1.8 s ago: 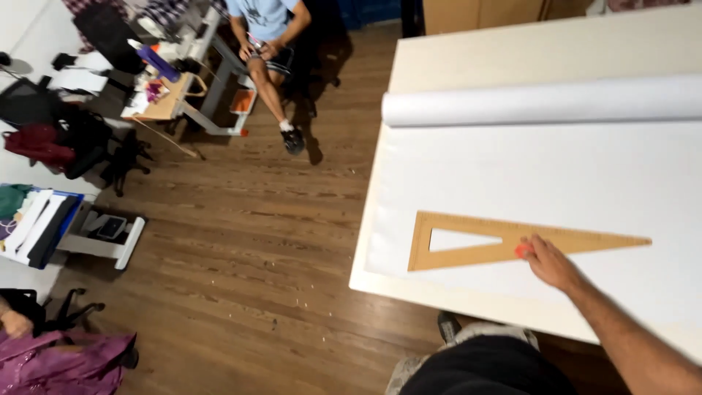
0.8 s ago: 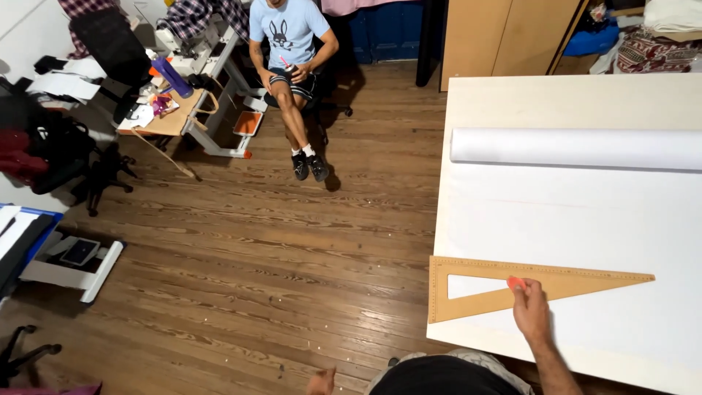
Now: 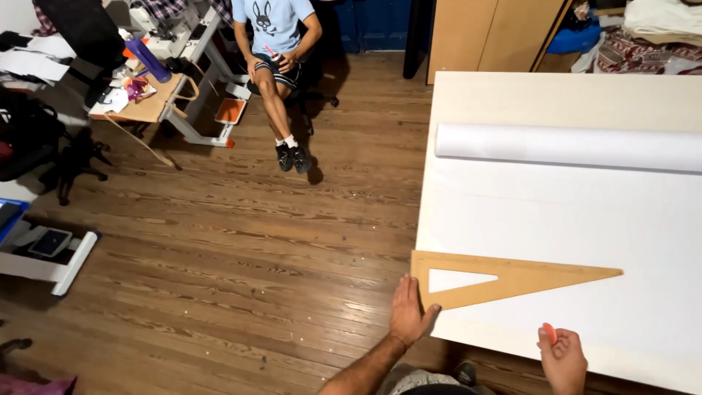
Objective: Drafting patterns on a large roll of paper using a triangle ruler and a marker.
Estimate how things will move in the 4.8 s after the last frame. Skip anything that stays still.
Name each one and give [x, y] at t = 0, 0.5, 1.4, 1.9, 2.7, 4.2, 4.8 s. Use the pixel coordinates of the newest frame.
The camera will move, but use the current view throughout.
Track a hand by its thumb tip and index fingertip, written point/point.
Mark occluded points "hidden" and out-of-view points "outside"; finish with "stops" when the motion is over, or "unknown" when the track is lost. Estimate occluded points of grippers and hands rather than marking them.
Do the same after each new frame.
wooden triangle ruler: [506, 278] [508, 281] [528, 295] stops
orange tailor's chalk marker: [550, 332] [591, 321] [548, 315] [550, 316] [552, 316] [546, 316] [549, 284]
left hand: [436, 306]/[412, 281] [445, 312]/[419, 287] [454, 326]/[438, 294] [455, 324]/[440, 294] [457, 323]/[440, 294] [487, 310]/[462, 278] [492, 312]/[464, 273]
right hand: [544, 333]/[552, 335] [580, 317]/[582, 318] [541, 313]/[543, 298] [543, 314]/[545, 307] [545, 313]/[546, 302] [540, 314]/[541, 301] [541, 286]/[546, 285]

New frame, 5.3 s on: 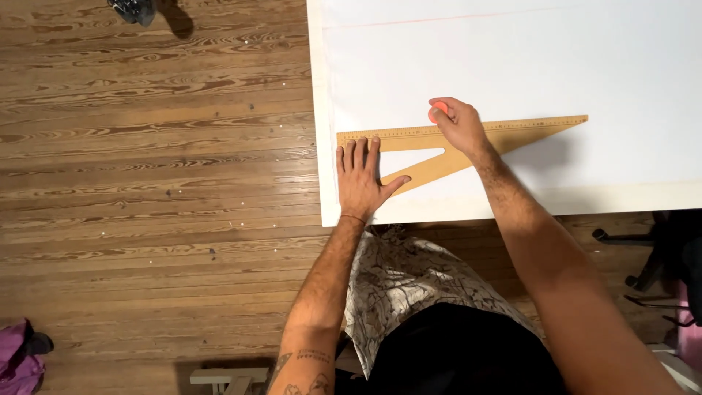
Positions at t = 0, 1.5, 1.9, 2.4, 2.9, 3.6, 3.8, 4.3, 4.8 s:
wooden triangle ruler: [451, 151] [437, 143] [438, 144] [442, 142] [448, 143] [453, 151] [486, 148] [523, 137] [525, 131]
orange tailor's chalk marker: [439, 111] [407, 107] [409, 106] [411, 101] [431, 95] [510, 143] [543, 143] [580, 129] [576, 124]
left hand: [410, 177]/[377, 138] [405, 172]/[380, 136] [405, 173]/[381, 135] [407, 173]/[383, 135] [408, 172]/[384, 135] [414, 181]/[389, 140] [442, 176]/[418, 137] [470, 177]/[454, 134] [475, 181]/[455, 132]
right hand: [435, 110]/[430, 100] [402, 116]/[401, 105] [404, 110]/[405, 101] [405, 108]/[406, 99] [429, 101]/[437, 84] [512, 140]/[515, 128] [536, 145]/[541, 136] [582, 130]/[581, 115] [577, 129]/[586, 106]

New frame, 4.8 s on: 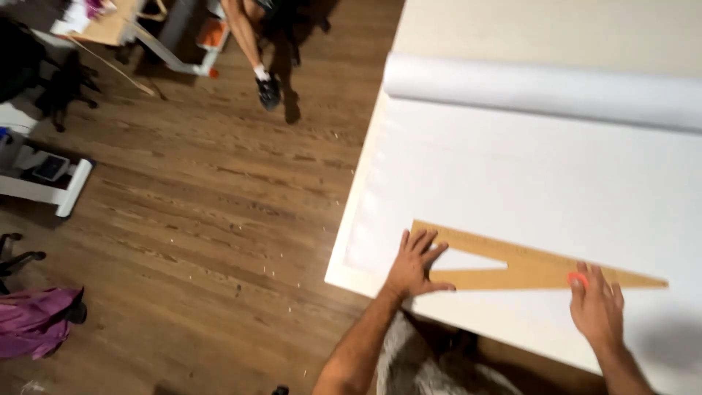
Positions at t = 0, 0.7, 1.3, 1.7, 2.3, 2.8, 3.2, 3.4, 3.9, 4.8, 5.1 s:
wooden triangle ruler: [516, 267] [517, 264] [516, 261] [514, 269] [514, 267] [505, 260] [501, 258] [501, 258] [500, 257] [525, 271] [581, 282]
orange tailor's chalk marker: [577, 280] [583, 275] [587, 272] [583, 278] [583, 280] [493, 233] [480, 227] [480, 228] [481, 225] [524, 270] [573, 278]
left hand: [452, 291]/[446, 245] [450, 293]/[445, 244] [450, 287]/[444, 242] [453, 289]/[444, 247] [450, 283]/[445, 244] [452, 285]/[446, 243] [451, 285]/[445, 243] [452, 285]/[446, 243] [452, 284]/[445, 242] [462, 292]/[457, 248] [511, 303]/[502, 258]
right hand: [577, 284]/[588, 266] [583, 273]/[593, 262] [585, 277]/[590, 262] [584, 280]/[580, 278] [583, 278]/[581, 279] [487, 233]/[493, 235] [475, 226]/[480, 231] [476, 228]/[482, 233] [477, 224]/[482, 230] [520, 270]/[524, 256] [568, 277]/[574, 269]

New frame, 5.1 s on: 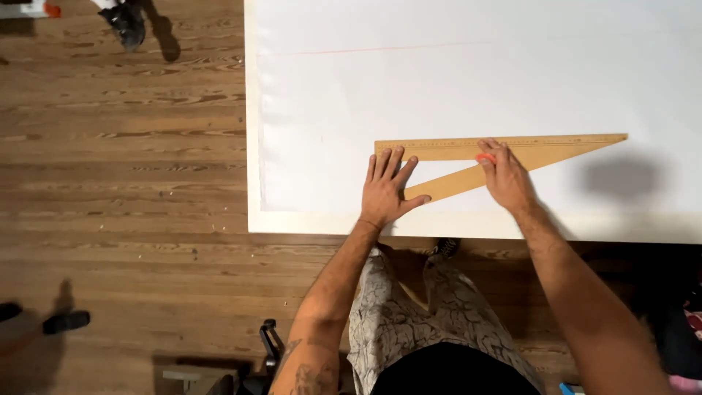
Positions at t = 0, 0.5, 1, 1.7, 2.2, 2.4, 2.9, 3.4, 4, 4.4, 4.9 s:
wooden triangle ruler: [490, 160] [502, 160] [499, 159] [490, 161] [482, 157] [482, 157] [481, 156] [502, 158] [564, 156] stops
orange tailor's chalk marker: [485, 158] [492, 158] [491, 158] [455, 127] [451, 126] [452, 121] [454, 119] [509, 156] [567, 158] stops
left hand: [431, 199]/[416, 158] [440, 200]/[424, 158] [437, 201]/[419, 157] [437, 202]/[417, 160] [436, 200]/[416, 157] [436, 200]/[416, 157] [437, 199]/[416, 157] [446, 201]/[426, 157] [505, 201]/[485, 154] stops
right hand: [480, 159]/[485, 149] [488, 159]/[494, 154] [489, 160]/[496, 157] [449, 127]/[455, 133] [449, 126]/[455, 132] [449, 122]/[456, 128] [450, 120]/[458, 128] [505, 154]/[511, 151] [565, 158]/[568, 149] stops

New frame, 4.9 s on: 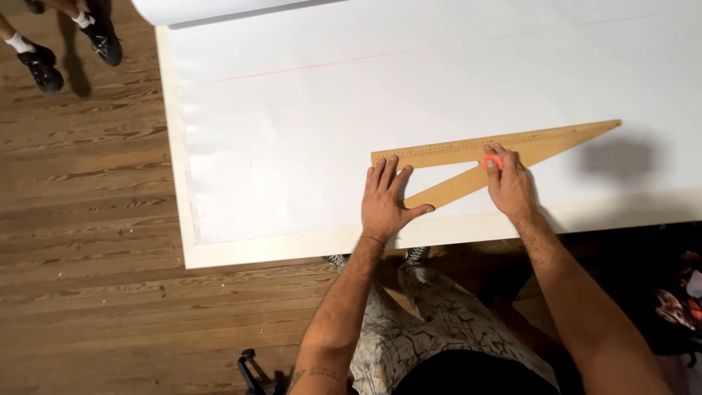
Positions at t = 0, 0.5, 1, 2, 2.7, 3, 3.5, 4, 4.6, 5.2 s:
wooden triangle ruler: [486, 161] [486, 164] [476, 163] [475, 161] [481, 160] [491, 162] [549, 162] [559, 159] [562, 159] [568, 159]
orange tailor's chalk marker: [493, 162] [492, 164] [445, 137] [445, 131] [457, 125] [495, 173] [551, 174] [561, 173] [564, 174] [574, 158]
left hand: [434, 211]/[410, 167] [435, 210]/[410, 168] [433, 210]/[409, 168] [434, 208]/[409, 166] [435, 210]/[410, 167] [437, 211]/[413, 167] [491, 210]/[471, 164] [498, 204]/[480, 159] stops
right hand: [489, 162]/[493, 152] [487, 163]/[492, 159] [443, 138]/[449, 140] [441, 129]/[448, 133] [454, 129]/[465, 136] [494, 173]/[498, 155] [543, 174]/[551, 155] [557, 172]/[564, 166] [560, 173]/[567, 166] [567, 156]/[574, 153]

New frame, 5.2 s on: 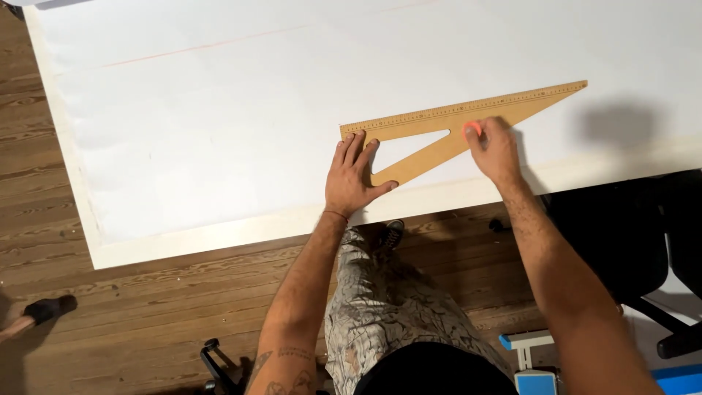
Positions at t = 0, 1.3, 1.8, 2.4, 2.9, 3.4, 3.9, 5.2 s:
wooden triangle ruler: [457, 129] [444, 128] [445, 125] [437, 125] [438, 125] [452, 127] [518, 109] [515, 107]
orange tailor's chalk marker: [473, 128] [412, 99] [412, 96] [407, 86] [411, 94] [439, 141] [502, 123] [476, 80]
left hand: [399, 185]/[377, 140] [396, 179]/[372, 139] [398, 179]/[374, 136] [394, 176]/[370, 136] [397, 178]/[372, 135] [402, 181]/[378, 138] [466, 166]/[438, 119] [462, 166]/[435, 119]
right hand: [465, 127]/[473, 124] [412, 102]/[418, 113] [409, 101]/[409, 95] [408, 92]/[415, 104] [410, 95]/[415, 104] [436, 139]/[438, 136] [499, 125]/[501, 119] [478, 83]/[477, 83]

